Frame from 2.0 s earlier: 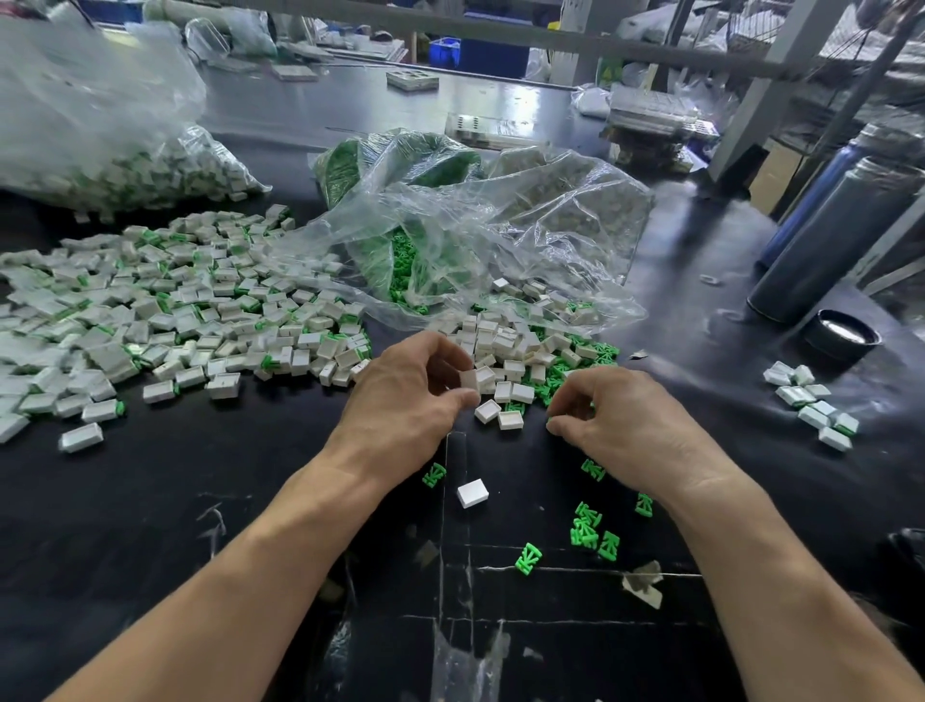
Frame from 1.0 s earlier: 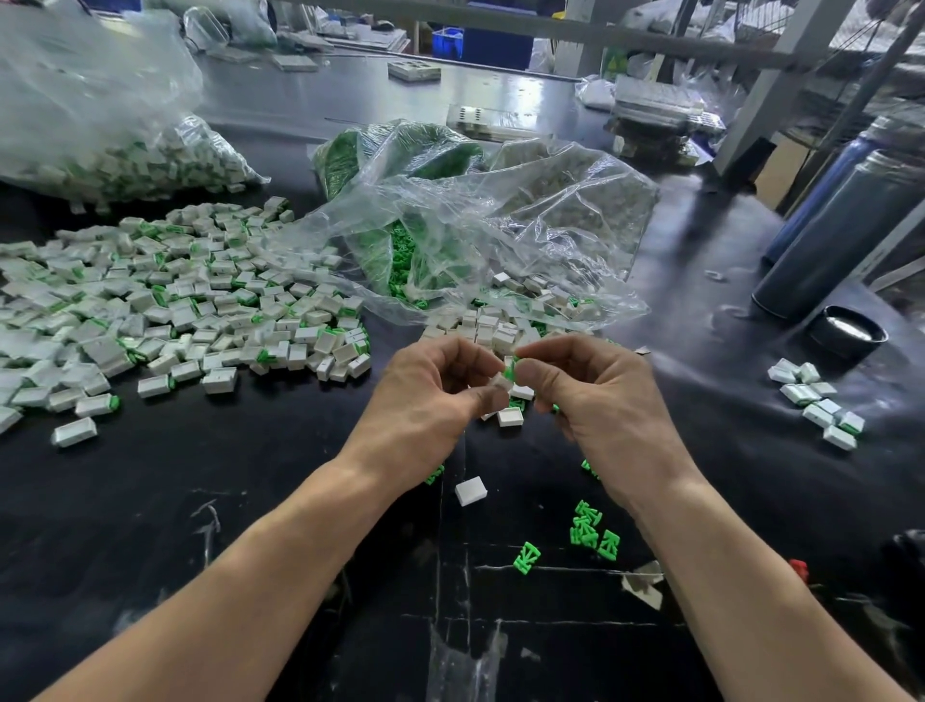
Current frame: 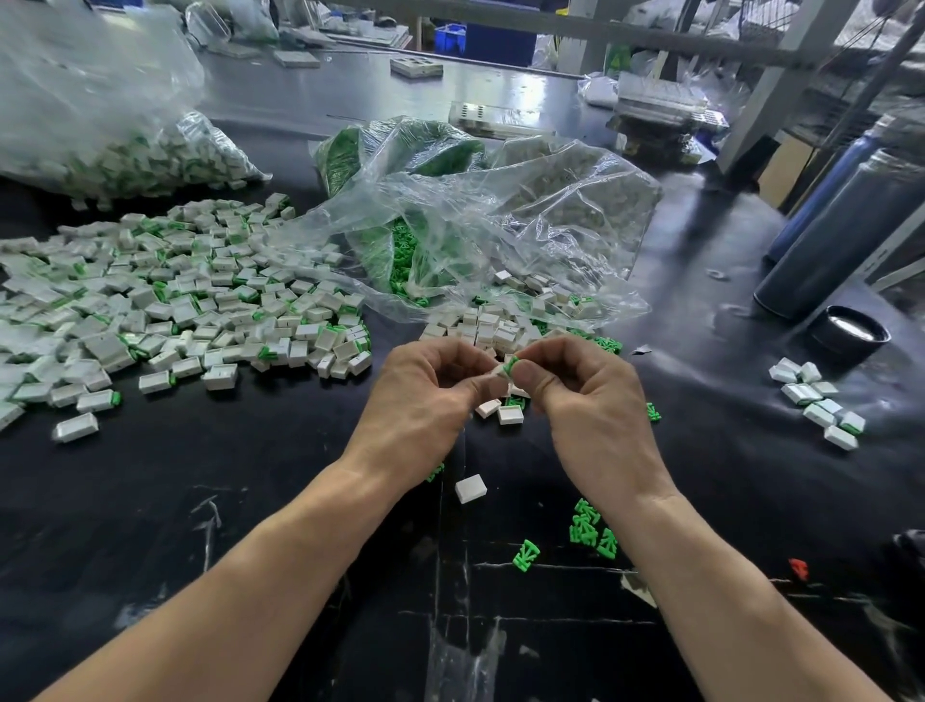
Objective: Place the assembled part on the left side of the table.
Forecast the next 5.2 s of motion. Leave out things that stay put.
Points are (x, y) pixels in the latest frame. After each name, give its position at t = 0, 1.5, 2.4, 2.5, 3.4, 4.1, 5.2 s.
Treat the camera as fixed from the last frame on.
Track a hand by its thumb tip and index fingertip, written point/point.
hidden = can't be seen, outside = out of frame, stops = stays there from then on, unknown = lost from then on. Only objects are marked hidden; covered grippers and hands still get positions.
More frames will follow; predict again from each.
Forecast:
white plastic housing: (500, 372) (515, 368) (535, 377) (532, 376) (533, 376) (530, 379) (511, 362)
green plastic clip: (509, 365) (525, 359) (544, 374) (543, 375) (542, 375) (538, 378) (522, 359)
left hand: (509, 379)/(501, 378) (522, 376)/(520, 369) (537, 386)/(541, 379) (539, 386)/(540, 378) (540, 388)/(533, 381) (537, 388)/(531, 387) (521, 369)/(514, 365)
right hand: (511, 366)/(513, 365) (551, 321)/(507, 381) (552, 348)/(496, 392) (551, 349)/(497, 392) (545, 349)/(498, 395) (542, 366)/(484, 384) (560, 328)/(505, 389)

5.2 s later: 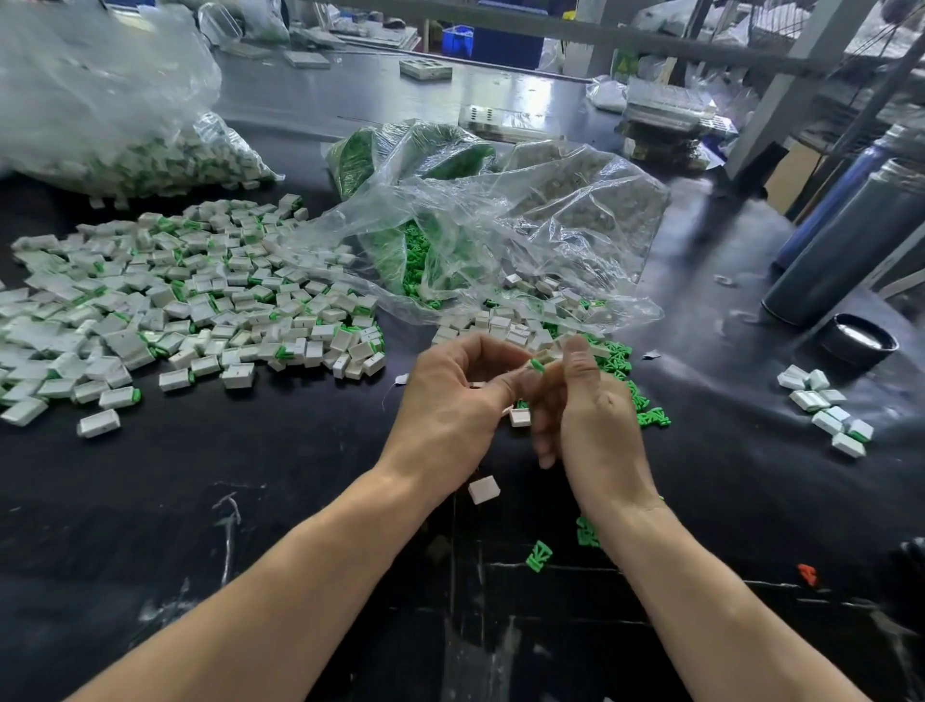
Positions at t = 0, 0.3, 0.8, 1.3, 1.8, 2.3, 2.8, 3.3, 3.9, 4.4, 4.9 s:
white plastic housing: (528, 366) (513, 368) (487, 378) (421, 380) (363, 381) stops
green plastic clip: (536, 363) (517, 365) hidden hidden hidden hidden hidden hidden hidden hidden hidden
white plastic housing: hidden (500, 408) (500, 408) (500, 408) (500, 408) (503, 404) (499, 405) (515, 358) (510, 363) stops
green plastic clip: hidden hidden hidden hidden hidden hidden hidden (535, 353) (527, 357) (526, 354) (520, 365)
left hand: (535, 373)/(528, 368) (523, 376)/(516, 368) (495, 380)/(497, 373) (370, 359)/(380, 352) (484, 391)/(481, 387) (508, 409)/(499, 396) (502, 403)/(505, 395) (518, 361)/(517, 349) (518, 373)/(521, 358) (518, 375)/(536, 372) (518, 377)/(520, 378)
right hand: (574, 333)/(519, 392) (523, 361)/(517, 363) (530, 362)/(527, 376) (543, 378)/(544, 395) (534, 405)/(522, 397) (526, 399)/(522, 386) (531, 372)/(532, 377) (551, 350)/(539, 350) (543, 350)/(529, 349) (539, 349)/(531, 348) (531, 359)/(522, 355)

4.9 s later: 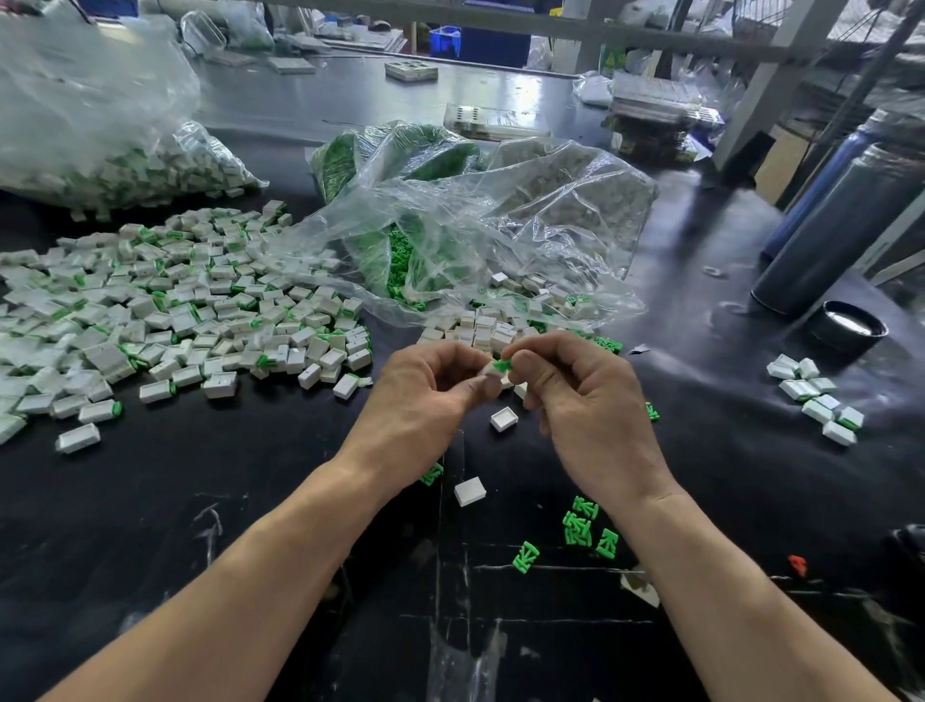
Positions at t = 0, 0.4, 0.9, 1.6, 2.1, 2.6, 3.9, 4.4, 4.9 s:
white plastic housing: (491, 371) (491, 378) (487, 386) (484, 405) (508, 372) (517, 381) (521, 381) (515, 377) (490, 377)
green plastic clip: (502, 365) (500, 378) (494, 386) (509, 373) (520, 363) (524, 377) (527, 376) (523, 376) hidden
left hand: (500, 376)/(502, 378) (494, 388)/(496, 383) (491, 395)/(492, 397) (485, 413)/(488, 414) (515, 380)/(510, 372) (527, 390)/(523, 387) (524, 389)/(527, 391) (520, 386)/(515, 382) (498, 386)/(498, 380)
right hand: (513, 358)/(503, 354) (510, 365)/(503, 369) (502, 373)/(493, 379) (493, 393)/(484, 400) (541, 324)/(483, 410) (536, 356)/(504, 428) (535, 366)/(491, 415) (538, 334)/(499, 417) (500, 377)/(492, 368)

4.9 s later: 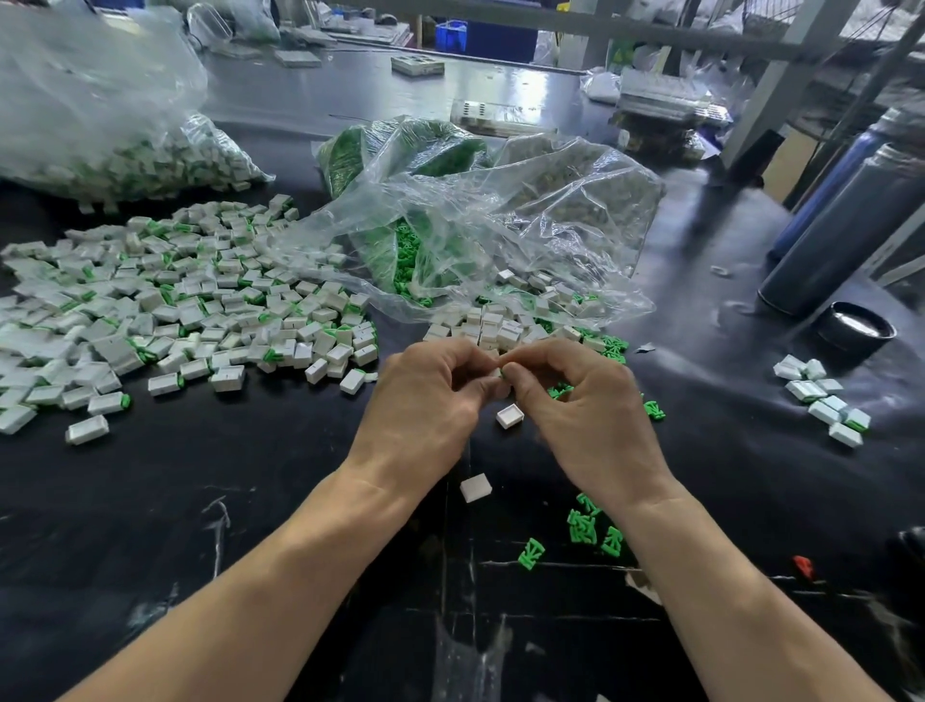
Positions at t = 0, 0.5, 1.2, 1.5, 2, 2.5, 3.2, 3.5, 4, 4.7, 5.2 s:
white plastic housing: (510, 415) (510, 415) (510, 415) (510, 416) (508, 396) (505, 362) (504, 364) (505, 363) (502, 374) (500, 388) (514, 370)
green plastic clip: hidden hidden hidden hidden (559, 360) (541, 361) (515, 362) (514, 357) (509, 372) (518, 366) (524, 362)
left hand: (506, 383)/(506, 377) (409, 349)/(407, 346) (431, 351)/(433, 345) (510, 399)/(495, 396) (510, 396)/(504, 386) (508, 370)/(509, 358) (509, 367)/(510, 359) (511, 368)/(509, 360) (503, 382)/(503, 370) (486, 394)/(500, 383) (515, 375)/(511, 366)
right hand: (507, 374)/(499, 365) (556, 352)/(541, 348) (557, 379)/(565, 387) (541, 394)/(562, 386) (564, 345)/(561, 357) (526, 352)/(535, 350) (520, 365)/(511, 352) (524, 356)/(522, 344) (518, 369)/(517, 377) (505, 382)/(509, 392) (552, 319)/(493, 397)

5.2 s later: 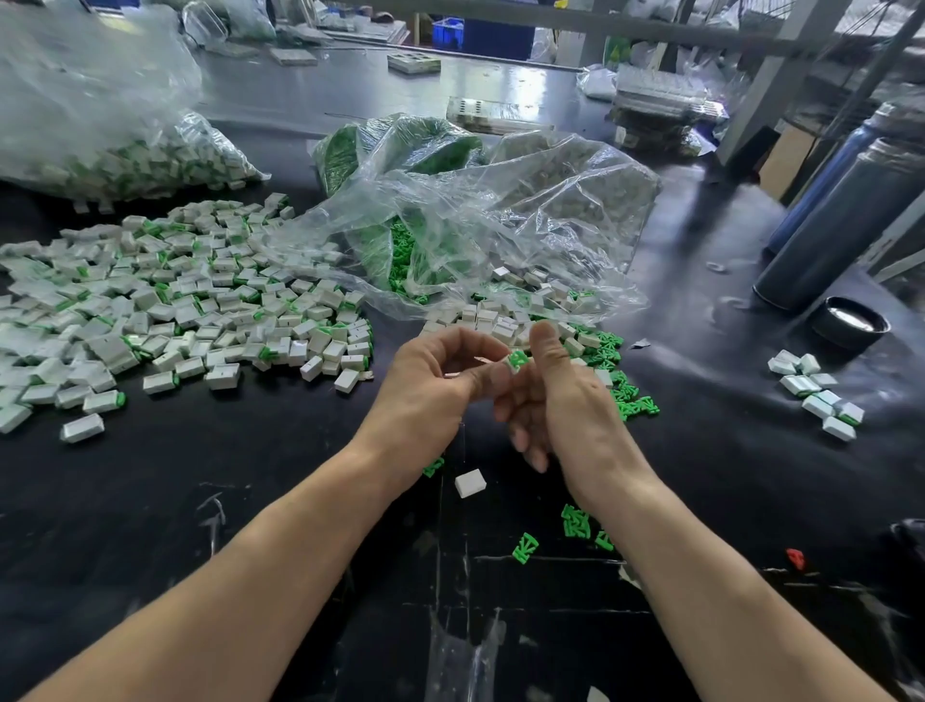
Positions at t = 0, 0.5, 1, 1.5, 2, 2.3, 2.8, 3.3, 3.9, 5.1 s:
white plastic housing: (507, 366) (519, 373) (521, 370) (519, 369) (519, 369) (511, 360) (489, 369) (496, 367) (465, 367) hidden
green plastic clip: (517, 358) (526, 368) (529, 366) (525, 362) (521, 359) (519, 357) (495, 365) hidden hidden hidden
left hand: (508, 371)/(505, 362) (518, 382)/(517, 377) (523, 378)/(520, 373) (521, 375)/(522, 376) (518, 374)/(521, 375) (514, 370)/(511, 363) (490, 377)/(495, 363) (487, 374)/(495, 362) (475, 374)/(481, 364) (453, 463)/(457, 447)
right hand: (544, 315)/(486, 393) (540, 335)/(490, 398) (542, 334)/(495, 396) (538, 349)/(483, 387) (534, 352)/(479, 375) (545, 320)/(501, 394) (496, 368)/(496, 365) (503, 358)/(505, 366) (504, 367)/(503, 377) (499, 379)/(502, 398)

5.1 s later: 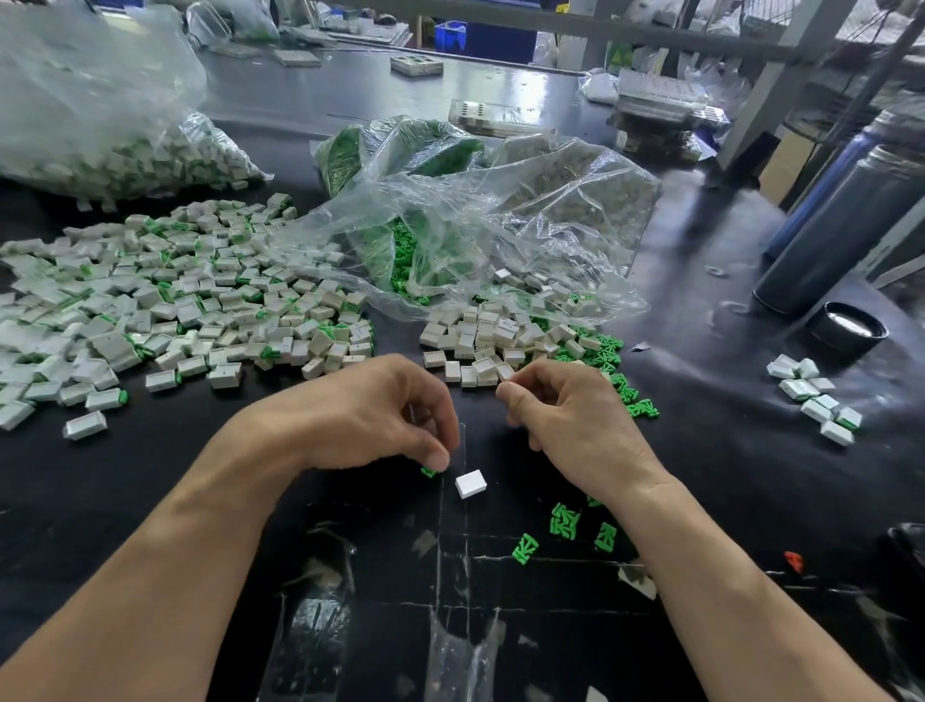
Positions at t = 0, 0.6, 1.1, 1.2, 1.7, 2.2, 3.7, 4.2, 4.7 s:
white plastic housing: (470, 483) (467, 460) (486, 365) (482, 357) (461, 330) (476, 337) (489, 365) (490, 368) (504, 355)
green plastic clip: (429, 469) (448, 437) (463, 412) (463, 412) (482, 382) (503, 349) (496, 365) (505, 356) (515, 347)
left hand: (454, 463)/(458, 448) (458, 435)/(463, 423) (496, 380)/(489, 369) (492, 370)/(482, 357) (461, 333)/(458, 315) (474, 345)/(473, 327) (490, 377)/(490, 369) (485, 382)/(492, 368) (508, 360)/(505, 352)
right hand: (500, 380)/(503, 399) (468, 466)/(477, 450) (495, 368)/(491, 398) (496, 366)/(484, 395) (451, 409)/(460, 396) (510, 350)/(514, 339) (498, 367)/(498, 369) (496, 375)/(495, 373) (551, 311)/(486, 375)

